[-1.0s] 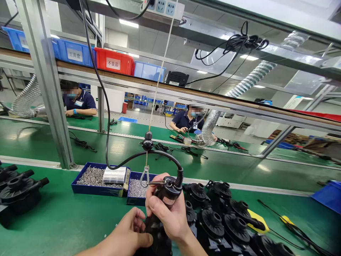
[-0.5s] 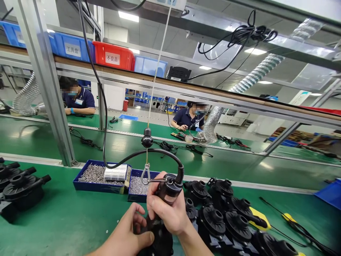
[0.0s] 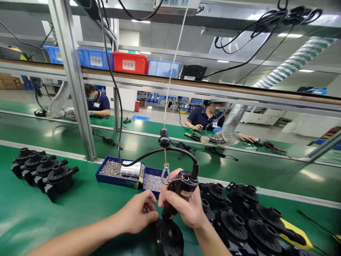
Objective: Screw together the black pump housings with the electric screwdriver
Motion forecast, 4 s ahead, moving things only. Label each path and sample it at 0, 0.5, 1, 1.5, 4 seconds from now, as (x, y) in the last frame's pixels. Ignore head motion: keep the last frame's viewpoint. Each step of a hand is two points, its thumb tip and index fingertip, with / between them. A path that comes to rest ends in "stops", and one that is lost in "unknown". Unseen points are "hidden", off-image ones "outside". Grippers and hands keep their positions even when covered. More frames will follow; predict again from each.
black electric screwdriver: (180, 192) (177, 187) (176, 187) (177, 187) (165, 194)
black pump housing: (169, 239) (169, 239) (169, 239) (157, 231) (163, 227)
left hand: (156, 218)/(155, 207) (131, 212)/(140, 209) (138, 213)/(146, 214) (156, 226)/(152, 213) (161, 241)/(158, 215)
right hand: (164, 189)/(168, 184) (164, 174)/(169, 174) (162, 175)/(166, 176) (162, 174)/(168, 177) (157, 195)/(157, 178)

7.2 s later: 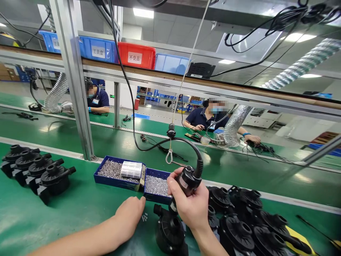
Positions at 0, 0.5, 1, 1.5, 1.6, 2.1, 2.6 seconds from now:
black electric screwdriver: (184, 187) (187, 184) (186, 184) (188, 186) (190, 187) (203, 202) (195, 200)
left hand: (130, 214)/(141, 208) (161, 224)/(153, 211) (160, 221)/(151, 207) (170, 236)/(156, 213) (169, 236)/(156, 215) (173, 240)/(158, 212) (169, 242)/(158, 211)
right hand: (169, 176)/(173, 176) (168, 175)/(174, 174) (168, 176)/(173, 174) (168, 176)/(174, 178) (171, 177)/(176, 178) (182, 189)/(186, 186) (170, 190)/(174, 189)

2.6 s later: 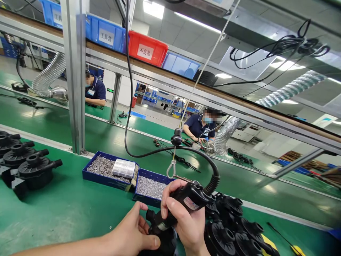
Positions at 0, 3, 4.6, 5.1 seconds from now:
black electric screwdriver: (184, 203) (165, 169) stops
black pump housing: (163, 238) hidden hidden (134, 226)

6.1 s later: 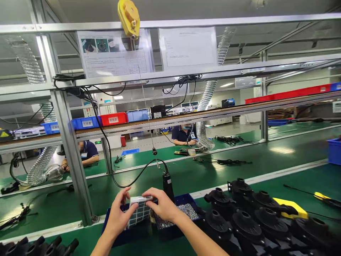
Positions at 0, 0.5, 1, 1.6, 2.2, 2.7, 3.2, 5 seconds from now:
left hand: (137, 205)/(132, 188) (136, 200)/(131, 190) (134, 199)/(131, 196) (141, 207)/(135, 191) (137, 201)/(135, 193) (138, 201)/(133, 191) (135, 198)/(129, 194) outside
right hand: (148, 205)/(142, 200) (145, 200)/(144, 202) (145, 199)/(145, 202) (147, 200)/(145, 188) (144, 205)/(145, 180) (144, 203)/(145, 181) (146, 202)/(143, 186) outside

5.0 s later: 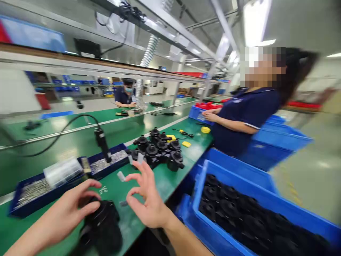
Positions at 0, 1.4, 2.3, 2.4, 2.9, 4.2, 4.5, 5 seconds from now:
black pump housing: (104, 228) (91, 224) (86, 225) (86, 225) (91, 225) outside outside outside
black pump housing: (136, 156) (136, 156) (136, 156) (136, 156) (136, 156) (125, 212) (120, 224) (117, 224)
small silver label: (124, 203) (99, 240) (97, 237) (98, 236) (105, 236) hidden hidden hidden
small silver label: (121, 176) (99, 198) (100, 196) (101, 197) (117, 182) (111, 174) (93, 178) (117, 220)
small silver label: (131, 159) (108, 178) (110, 177) (112, 177) (122, 174) (122, 156) (102, 165) (113, 182)
small silver label: (140, 158) (117, 177) (116, 180) (116, 179) (127, 173) (135, 153) (111, 158) (128, 169)
left hand: (99, 199)/(100, 188) (100, 194)/(100, 184) (100, 194)/(100, 185) (100, 194)/(100, 185) (100, 195)/(100, 185) (88, 244)/(99, 205) (98, 232)/(111, 216) (91, 225)/(104, 212)
right hand: (127, 201)/(140, 164) (111, 219)/(116, 181) (109, 218)/(113, 184) (109, 218)/(113, 184) (110, 222)/(124, 178) (121, 189)/(135, 157) (103, 192)/(115, 160) (124, 201)/(130, 172)

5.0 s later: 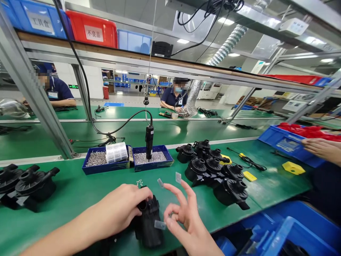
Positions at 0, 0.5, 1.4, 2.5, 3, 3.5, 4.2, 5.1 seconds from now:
black pump housing: (196, 171) (196, 171) (196, 171) (196, 171) (188, 181) (180, 192) (158, 226) (157, 220)
small silver label: (160, 225) (156, 240) (155, 234) (155, 238) hidden hidden hidden hidden
small silver label: (160, 183) (155, 191) (161, 190) (166, 187) hidden hidden hidden (160, 240)
small silver label: (178, 178) (171, 185) (174, 185) (176, 185) (198, 163) (210, 163) (168, 163) (170, 187)
right hand: (171, 210)/(179, 181) (163, 231)/(171, 190) (163, 229)/(174, 190) (161, 225)/(176, 189) (177, 191)/(200, 165) (185, 181)/(207, 165) (157, 189)/(169, 166) (163, 233)/(171, 191)

